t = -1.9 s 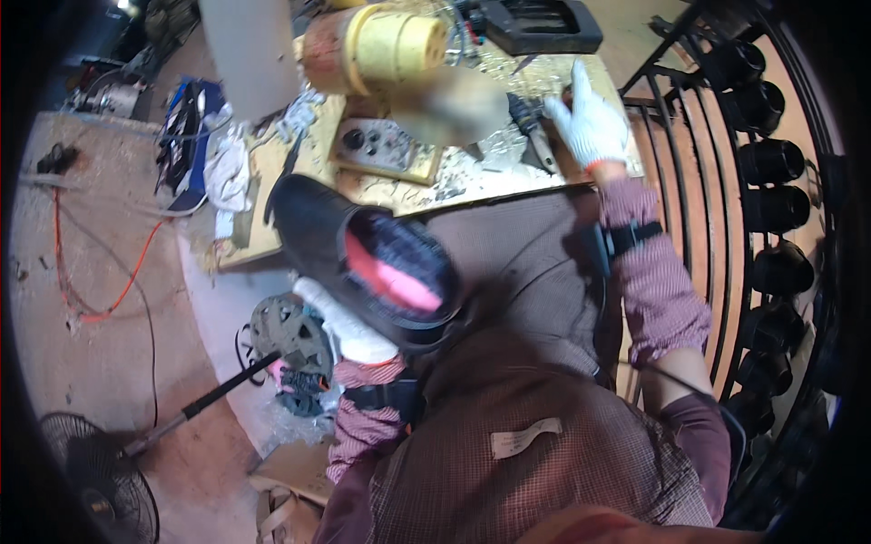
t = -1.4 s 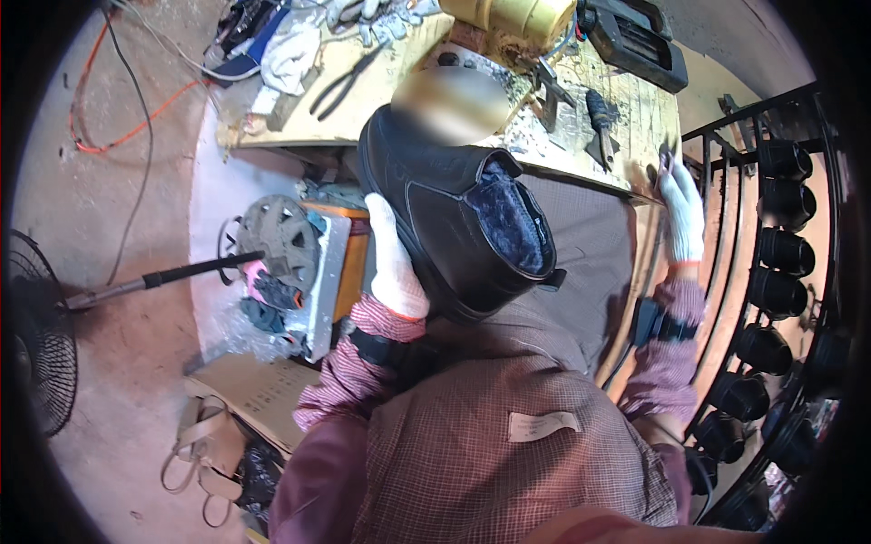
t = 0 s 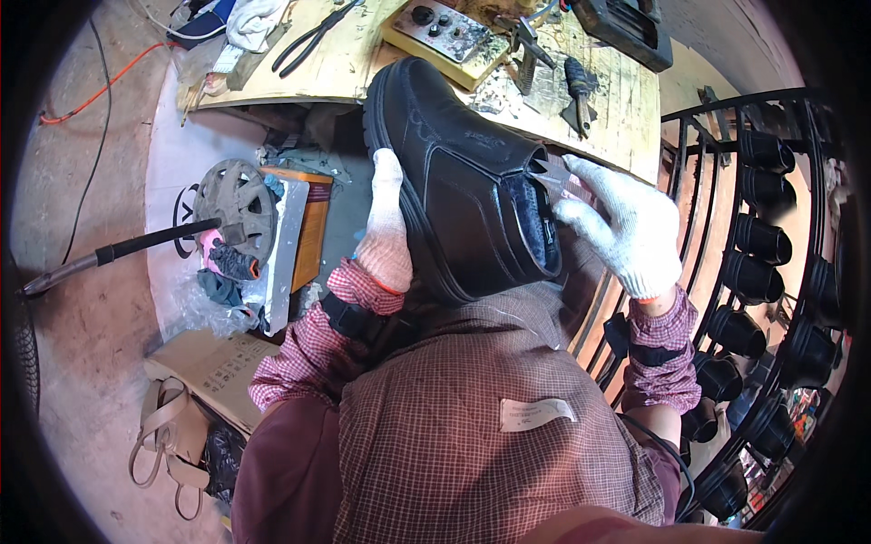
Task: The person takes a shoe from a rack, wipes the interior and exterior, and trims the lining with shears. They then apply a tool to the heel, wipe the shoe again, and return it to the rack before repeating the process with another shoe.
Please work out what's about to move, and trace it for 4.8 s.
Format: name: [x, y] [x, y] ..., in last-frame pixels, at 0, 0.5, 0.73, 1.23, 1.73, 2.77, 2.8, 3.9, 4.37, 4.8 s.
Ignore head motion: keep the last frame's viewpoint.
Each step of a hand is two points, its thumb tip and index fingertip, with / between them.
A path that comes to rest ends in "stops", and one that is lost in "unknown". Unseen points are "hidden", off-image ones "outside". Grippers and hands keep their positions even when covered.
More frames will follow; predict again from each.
black fur-lined leather shoe: [456, 188] [456, 185] [449, 186] [395, 102] outside outside outside hidden hidden hidden
small pink-handled shears: [561, 182] [542, 207] [557, 204] [634, 104] [605, 105] stops
left hand: [380, 145]/[446, 147] [381, 144]/[449, 147] [374, 146]/[444, 147] [332, 86]/[371, 72] outside outside/[255, 4] outside/[255, 3] [636, 209]/[616, 68] [520, 128]/[566, 69] [494, 135]/[570, 151]
right hand: [560, 209]/[576, 161] [547, 236]/[554, 195] [556, 229]/[566, 185] [618, 117]/[629, 91] [605, 215]/[621, 180] [576, 275]/[588, 235] [580, 277]/[595, 240] unknown

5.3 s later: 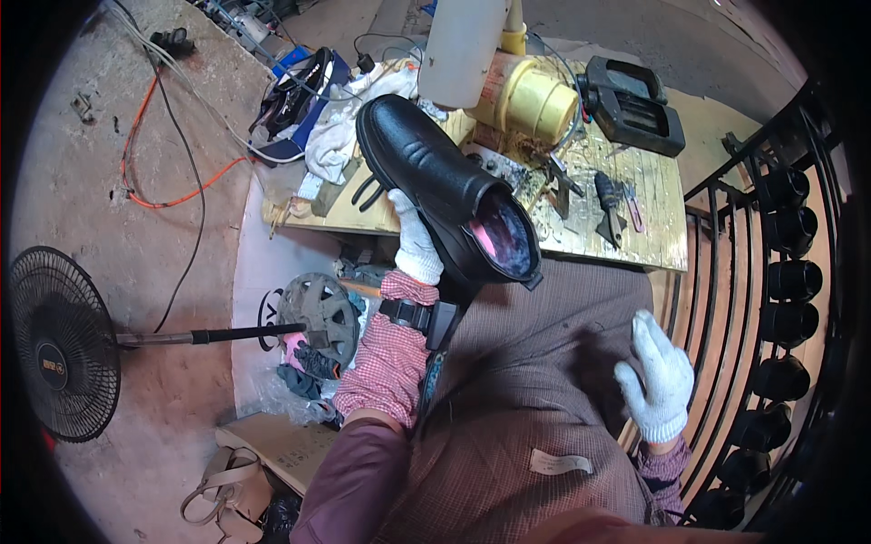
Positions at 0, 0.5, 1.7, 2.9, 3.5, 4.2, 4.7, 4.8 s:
black fur-lined leather shoe: [446, 193] [433, 178] [421, 168] [381, 186] [406, 121] [411, 191] [459, 261] [468, 269]
left hand: [387, 187]/[429, 168] [431, 169]/[478, 166] [383, 157]/[381, 161] [338, 189]/[327, 195] [389, 98]/[339, 131] [374, 190]/[354, 201] [409, 247]/[482, 235] [425, 253]/[494, 245]
right hand: [622, 366]/[642, 321] [629, 356]/[643, 315] [609, 361]/[619, 324] [580, 339]/[567, 317] [605, 334]/[606, 293] [561, 329]/[529, 302] [601, 365]/[616, 325] [601, 364]/[618, 326]

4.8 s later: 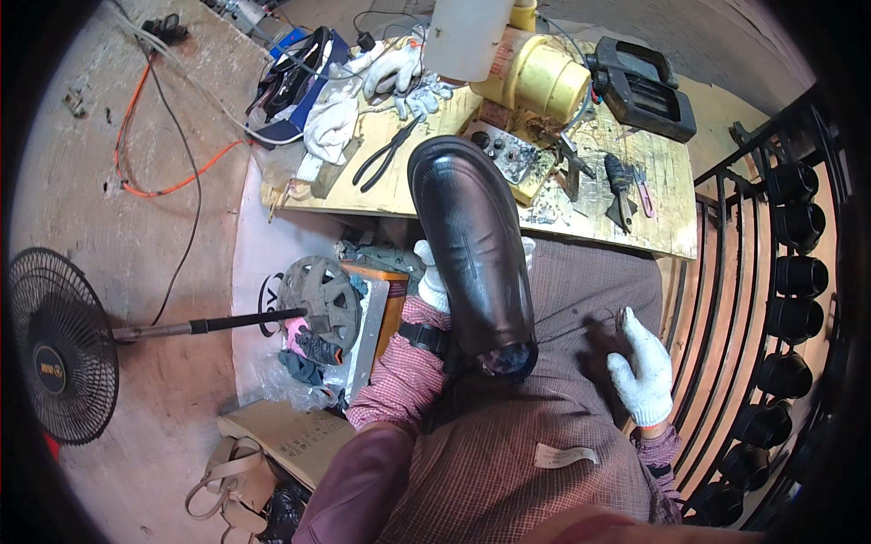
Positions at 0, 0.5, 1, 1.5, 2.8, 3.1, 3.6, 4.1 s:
black fur-lined leather shoe: [474, 252] [449, 255] [514, 272] hidden hidden hidden hidden hidden
black fur-lined leather shoe: hidden hidden hidden hidden [506, 264] [453, 195] [434, 145] [428, 200]
hand tool with dark cloth-wrapped head: [618, 184] [618, 184] [618, 184] [618, 184] [618, 184] [618, 183] [658, 177] [594, 278]
left hand: [429, 235]/[501, 227] [448, 234]/[486, 220] [430, 270]/[508, 232] [643, 429]/[699, 274] [433, 256]/[499, 233] [381, 203]/[427, 180] [369, 152]/[413, 135] [374, 189]/[407, 168]
right hand: [610, 353]/[628, 313] [597, 353]/[601, 317] [567, 396]/[555, 358] unknown

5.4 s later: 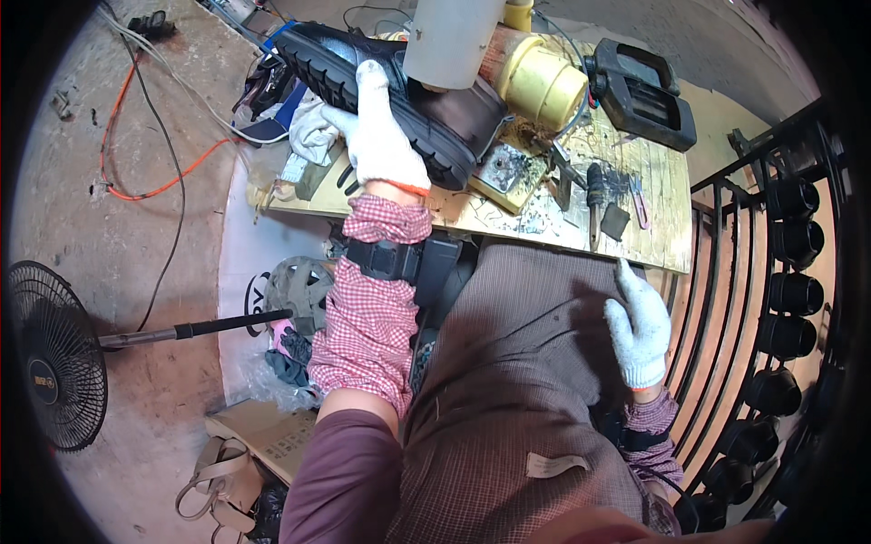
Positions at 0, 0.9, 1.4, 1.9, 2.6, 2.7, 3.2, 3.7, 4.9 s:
black fur-lined leather shoe: [401, 102] [376, 181] [433, 179] [411, 177] [425, 269] [432, 264] [497, 264] hidden hidden
left hand: [362, 74]/[333, 106] [302, 199]/[345, 157] [413, 183]/[439, 170] [399, 163]/[432, 141] [427, 260]/[469, 255] [443, 250]/[481, 251] [436, 272]/[494, 238] [612, 395]/[671, 296] [607, 357]/[640, 285]
right hand: [611, 301]/[623, 261] [590, 360]/[583, 317] [593, 356]/[606, 313] [589, 339]/[595, 300] [569, 371]/[573, 329] [571, 372]/[575, 330] [554, 403]/[537, 373] unknown

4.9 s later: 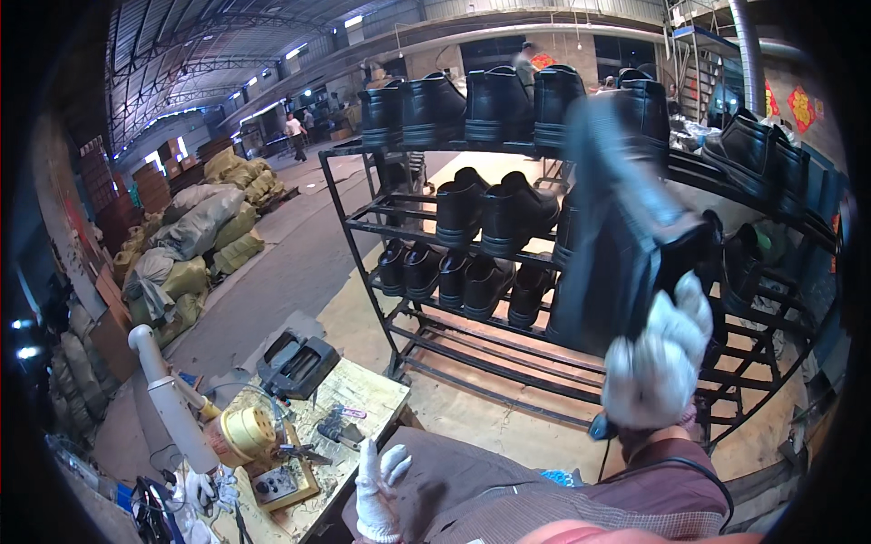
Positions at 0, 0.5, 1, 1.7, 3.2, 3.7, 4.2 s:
black fur-lined leather shoe: [629, 231] [312, 531] [335, 540] hidden [263, 512] [278, 522] [239, 521]
left hand: [354, 478]/[365, 439] outside/[312, 525] [320, 503]/[344, 479] [325, 482]/[351, 463] [245, 524]/[259, 494] outside/[261, 515] [215, 534]/[224, 518]
right hand: [616, 326]/[631, 313] outside [463, 542]/[432, 541] [387, 539]/[384, 531] [432, 467]/[410, 460] [429, 477]/[406, 470] [438, 475]/[413, 469]

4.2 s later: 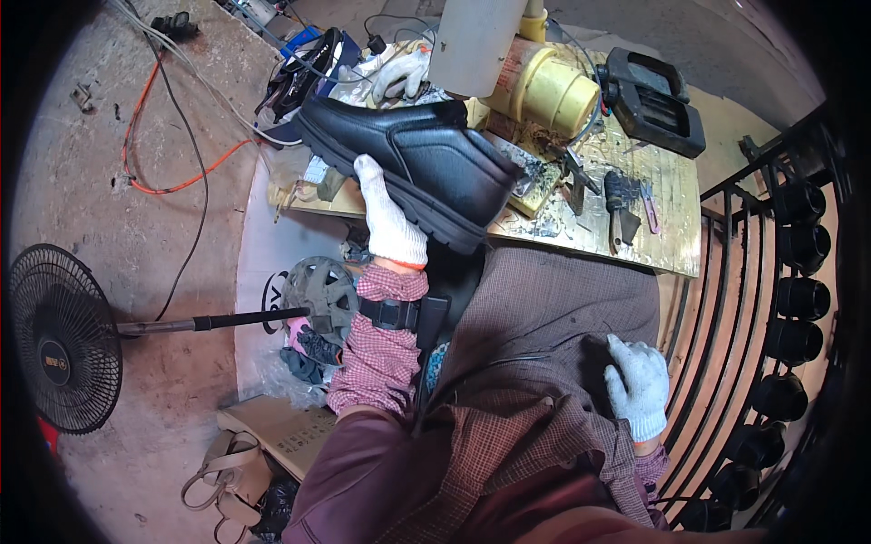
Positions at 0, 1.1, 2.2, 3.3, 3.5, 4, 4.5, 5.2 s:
black fur-lined leather shoe: hidden hidden hidden hidden hidden [474, 196] [453, 152] [409, 178]
left hand: [358, 157]/[395, 139] [362, 179]/[353, 181] [583, 359]/[644, 265] [642, 362]/[665, 307] [618, 372]/[668, 299] [391, 201]/[446, 175] [374, 148]/[417, 127] [348, 166]/[382, 148]
right hand: [611, 370]/[614, 338] [526, 318]/[495, 287] unknown

